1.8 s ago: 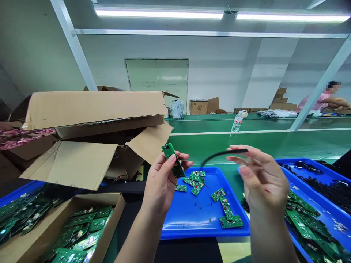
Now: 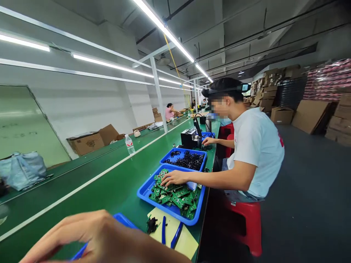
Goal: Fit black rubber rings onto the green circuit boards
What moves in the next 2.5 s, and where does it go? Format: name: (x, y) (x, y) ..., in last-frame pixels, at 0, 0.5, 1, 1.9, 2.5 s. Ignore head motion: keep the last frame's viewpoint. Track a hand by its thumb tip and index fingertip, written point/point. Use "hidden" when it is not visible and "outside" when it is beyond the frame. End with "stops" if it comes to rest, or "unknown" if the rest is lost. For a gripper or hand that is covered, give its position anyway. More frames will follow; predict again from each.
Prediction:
curved black strip: hidden hidden (124, 248) outside outside

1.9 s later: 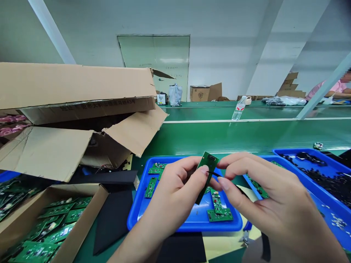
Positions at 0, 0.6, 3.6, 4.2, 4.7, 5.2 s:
green circuit board: (205, 175) (202, 181) hidden hidden (206, 188) (206, 183)
curved black strip: (241, 191) (238, 192) hidden hidden (253, 192) (246, 169)
left hand: (213, 168)/(218, 181) (208, 170)/(221, 164) unknown

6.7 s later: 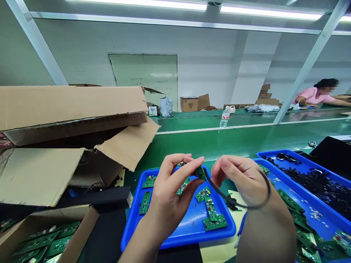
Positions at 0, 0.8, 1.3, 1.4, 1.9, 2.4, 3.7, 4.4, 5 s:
green circuit board: (199, 172) (197, 178) (198, 174) (198, 171) (192, 169) (192, 177) (189, 174) (191, 179) (186, 183)
curved black strip: (244, 207) (239, 221) (217, 214) (210, 206) (204, 193) hidden (196, 167) (197, 154) (198, 159)
left hand: (196, 178)/(204, 162) (204, 190)/(203, 163) (206, 189)/(206, 163) (204, 184)/(204, 162) (195, 177)/(196, 154) (194, 177)/(195, 158) (190, 191)/(188, 159) (198, 195)/(197, 175) (193, 197)/(192, 172)
right hand: (217, 159)/(213, 181) (200, 182)/(211, 199) (199, 178)/(206, 187) (200, 176)/(205, 181) (199, 168)/(196, 174) (198, 174)/(198, 181) (214, 167)/(210, 171) (202, 174)/(200, 183) unknown

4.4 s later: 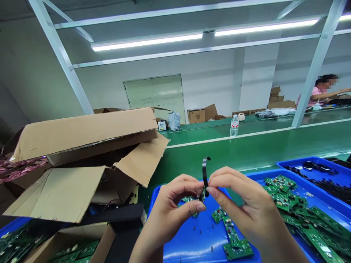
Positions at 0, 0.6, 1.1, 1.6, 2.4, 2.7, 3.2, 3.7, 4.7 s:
green circuit board: (202, 194) (197, 199) (206, 194) (209, 194) (203, 191) (197, 192) (197, 187) (196, 185) (199, 179)
curved black strip: (205, 169) (207, 174) (209, 178) (211, 178) (209, 172) (212, 177) (223, 223) (222, 222) (219, 208)
left hand: (210, 211)/(208, 191) (205, 214)/(203, 188) (215, 212)/(212, 200) (214, 208)/(214, 191) (208, 201)/(209, 186) (204, 197)/(203, 181) (197, 192)/(202, 178) (197, 191)/(200, 176) (200, 187)/(204, 174)

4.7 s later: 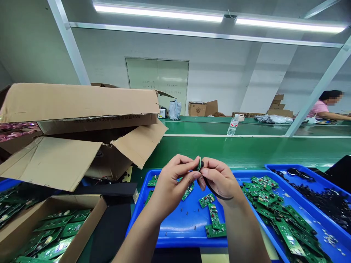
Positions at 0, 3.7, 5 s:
curved black strip: (214, 193) (193, 153) (223, 127)
green circuit board: hidden (197, 169) (194, 162)
left hand: (200, 172)/(204, 161) (206, 179)/(208, 173) (195, 167)/(191, 170)
right hand: (200, 170)/(205, 180) (193, 182)/(196, 153) (209, 159)/(223, 135)

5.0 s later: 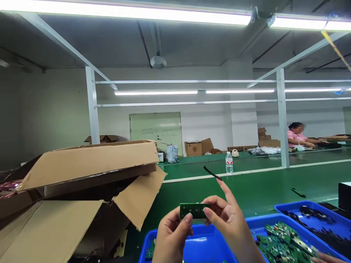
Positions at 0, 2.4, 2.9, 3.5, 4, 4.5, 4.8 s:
curved black strip: (212, 173) hidden (199, 227) (207, 224) (206, 241) (207, 251) (208, 251)
green circuit board: (195, 211) hidden (185, 220) (186, 218) (192, 227) (194, 219) (194, 220)

